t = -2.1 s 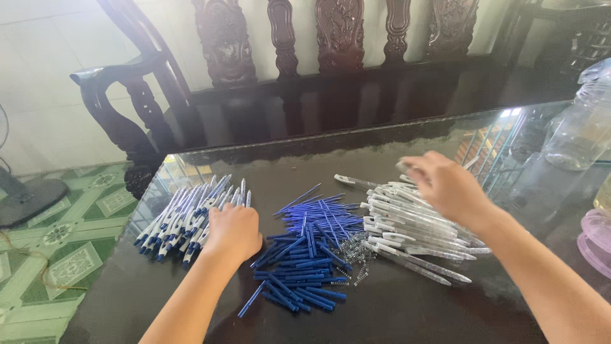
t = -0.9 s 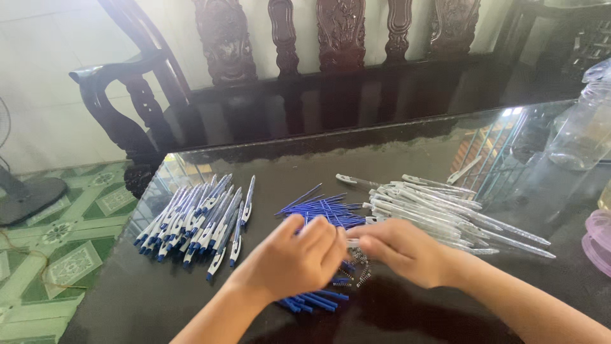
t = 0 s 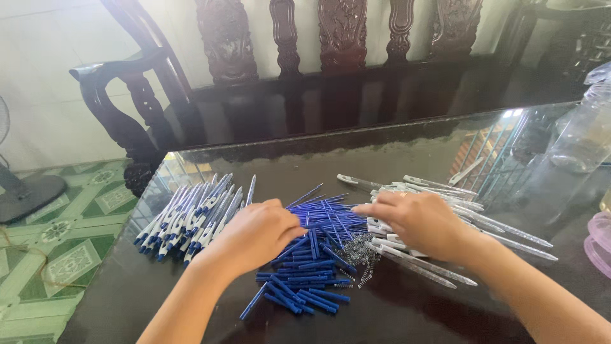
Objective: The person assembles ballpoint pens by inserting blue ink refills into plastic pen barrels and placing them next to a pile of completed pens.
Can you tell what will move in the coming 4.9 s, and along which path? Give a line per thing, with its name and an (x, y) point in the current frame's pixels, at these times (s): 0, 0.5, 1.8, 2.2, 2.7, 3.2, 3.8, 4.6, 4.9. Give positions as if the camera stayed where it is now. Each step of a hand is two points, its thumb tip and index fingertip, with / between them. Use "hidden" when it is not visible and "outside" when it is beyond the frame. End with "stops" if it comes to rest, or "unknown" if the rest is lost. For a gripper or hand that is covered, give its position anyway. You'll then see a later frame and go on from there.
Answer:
white and blue ballpoint pen: hidden hidden (410, 179) (422, 181) (440, 185) (440, 185) (440, 185) (440, 185) hidden
white and blue ballpoint pen: (251, 193) (251, 193) (255, 193) (341, 196) (360, 216) (356, 226) hidden hidden (395, 189)
white and blue ballpoint pen: (238, 235) (238, 235) (238, 235) (238, 235) (238, 235) (238, 235) hidden hidden (238, 210)
left hand: (303, 234)/(289, 242) (330, 229)/(322, 229) (249, 211)/(238, 202) (315, 205)/(313, 209) (331, 219)/(332, 217) (346, 229)/(329, 229) (300, 243)/(294, 233) (270, 207)/(263, 202) (239, 240)/(232, 239)
right hand: (384, 216)/(360, 211) (370, 224)/(351, 223) (417, 183)/(405, 175) (357, 222)/(348, 185) (362, 219)/(365, 216) (360, 229)/(352, 219) (397, 205)/(365, 201) (383, 233)/(371, 228) (403, 203)/(397, 198)

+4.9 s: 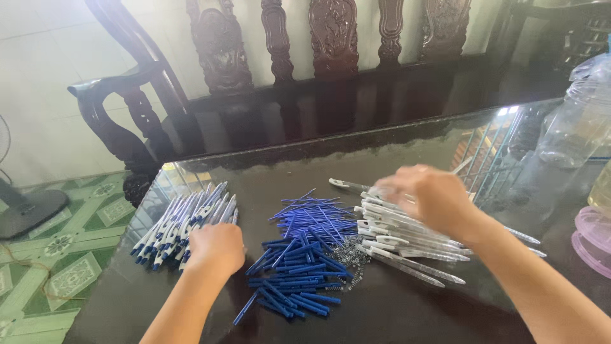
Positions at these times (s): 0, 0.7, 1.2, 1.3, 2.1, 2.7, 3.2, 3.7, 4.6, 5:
white and blue ballpoint pen: (386, 191) (406, 191) (425, 190) (425, 190) hidden hidden hidden hidden hidden hidden
white and blue ballpoint pen: (235, 218) (325, 201) (335, 234) (335, 234) hidden hidden hidden hidden (390, 190) (403, 181)
white and blue ballpoint pen: (214, 257) (214, 257) (214, 257) (214, 257) (214, 257) (214, 257) (214, 257) (214, 257) (214, 257) (230, 234)
left hand: (237, 248)/(230, 246) (308, 219)/(308, 221) (333, 240)/(324, 230) (330, 241)/(319, 233) (309, 241)/(298, 246) (316, 237)/(304, 250) (295, 252)/(282, 250) (328, 246)/(325, 248) (223, 252)/(207, 248) (218, 257)/(211, 253)
right hand: (395, 205)/(389, 200) (347, 233)/(338, 190) (348, 234)/(337, 226) (346, 236)/(339, 231) (378, 227)/(342, 222) (373, 245)/(330, 230) (383, 221)/(347, 215) (363, 232)/(342, 239) (389, 205)/(384, 195) (417, 193)/(409, 186)

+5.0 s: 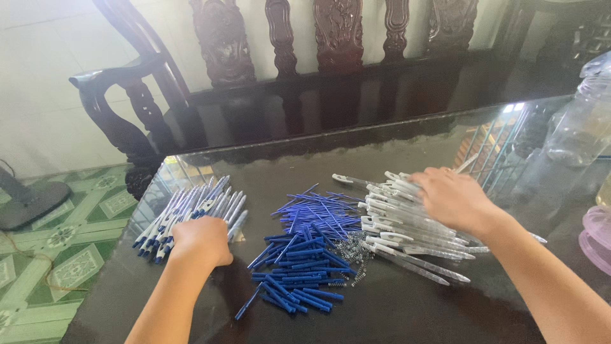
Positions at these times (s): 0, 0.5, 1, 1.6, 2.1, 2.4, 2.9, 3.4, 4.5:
white and blue ballpoint pen: (409, 178) (433, 181) (433, 181) hidden hidden hidden hidden hidden hidden
white and blue ballpoint pen: (236, 227) (328, 215) (338, 239) hidden hidden hidden (421, 173) hidden hidden
white and blue ballpoint pen: hidden (229, 226) (229, 226) (229, 226) (229, 226) (229, 226) (229, 226) (241, 207) (332, 240)
left hand: (222, 250)/(215, 247) (322, 228)/(326, 228) (342, 247)/(311, 253) (306, 254)/(282, 247) (295, 220)/(296, 220) (276, 215)/(270, 198) (233, 232)/(226, 228) (227, 230)/(227, 232) (330, 245)/(310, 249)
right hand: (422, 190)/(414, 182) (346, 249)/(332, 207) (349, 245)/(342, 237) (386, 221)/(351, 215) (382, 215)/(368, 215) (389, 223)/(370, 227) (432, 179)/(416, 171) (407, 177)/(401, 163) (350, 240)/(349, 234)

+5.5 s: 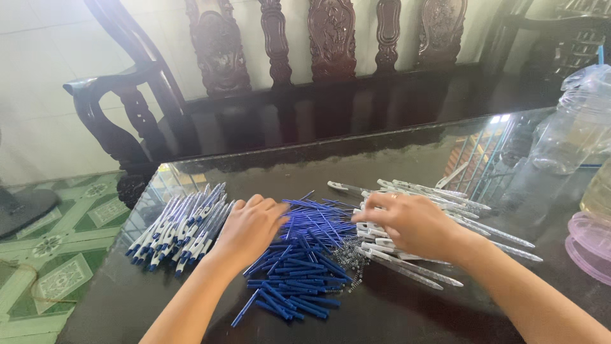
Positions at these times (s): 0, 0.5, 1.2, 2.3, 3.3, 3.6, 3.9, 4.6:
white and blue ballpoint pen: (377, 215) (390, 206) hidden hidden hidden hidden hidden hidden
white and blue ballpoint pen: (232, 218) (234, 212) (336, 216) (335, 237) hidden hidden hidden (413, 183)
left hand: (283, 220)/(284, 213) (225, 237)/(223, 234) (311, 224)/(315, 222) (324, 245)/(308, 251) (314, 237)/(312, 215) (297, 219)/(297, 220) (279, 220)/(277, 205) (217, 213)/(214, 215)
right hand: (385, 221)/(358, 223) (395, 213)/(376, 212) (367, 214)/(355, 181) (351, 241)/(334, 230) (386, 226)/(349, 219) (391, 220)/(355, 217) (391, 227)/(359, 233) (421, 184)/(412, 179)

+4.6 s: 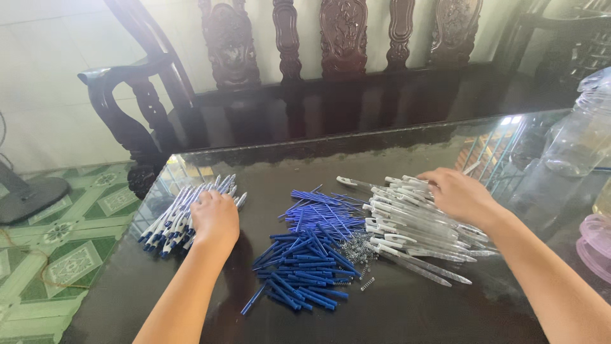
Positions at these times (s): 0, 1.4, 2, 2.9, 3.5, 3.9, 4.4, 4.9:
white and blue ballpoint pen: (239, 202) (345, 230) (343, 239) (404, 213) (440, 198) (427, 175) hidden hidden
white and blue ballpoint pen: hidden (250, 218) (250, 218) (250, 218) (247, 199) (241, 204) (278, 211) (361, 226)
left hand: (226, 206)/(223, 208) (340, 237)/(320, 230) (344, 246)/(320, 244) (328, 229)/(325, 228) (264, 225)/(252, 218) (241, 234)/(239, 230) (269, 213)/(273, 217) (341, 238)/(353, 227)
right hand: (431, 183)/(421, 178) (363, 232)/(355, 228) (355, 245)/(337, 229) (368, 226)/(355, 225) (390, 218)/(380, 225) (429, 180)/(421, 169) (399, 190)/(398, 166) (366, 236)/(348, 226)

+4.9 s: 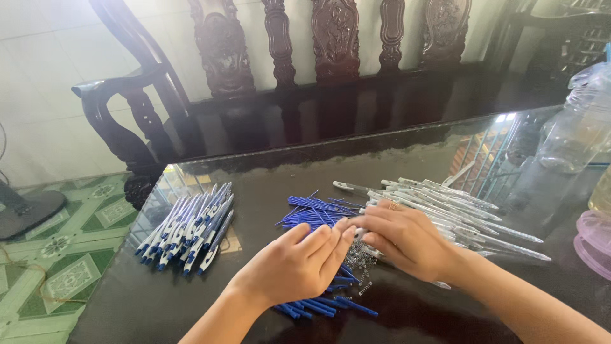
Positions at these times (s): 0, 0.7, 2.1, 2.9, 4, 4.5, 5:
white and blue ballpoint pen: (357, 230) (347, 240) (380, 212) hidden hidden hidden hidden
white and blue ballpoint pen: (217, 241) (217, 241) hidden (257, 188) (340, 236) hidden hidden
left hand: (339, 242)/(350, 231) (328, 241)/(311, 254) (241, 213)/(245, 200) (247, 215)/(241, 207) (342, 243)/(316, 239) (304, 240)/(284, 247) (310, 229)/(306, 231)
right hand: (364, 239)/(346, 230) (382, 241)/(336, 233) (393, 220)/(375, 220) (403, 185)/(399, 163) (351, 244)/(335, 230) (380, 224)/(348, 218) (384, 226)/(353, 219)

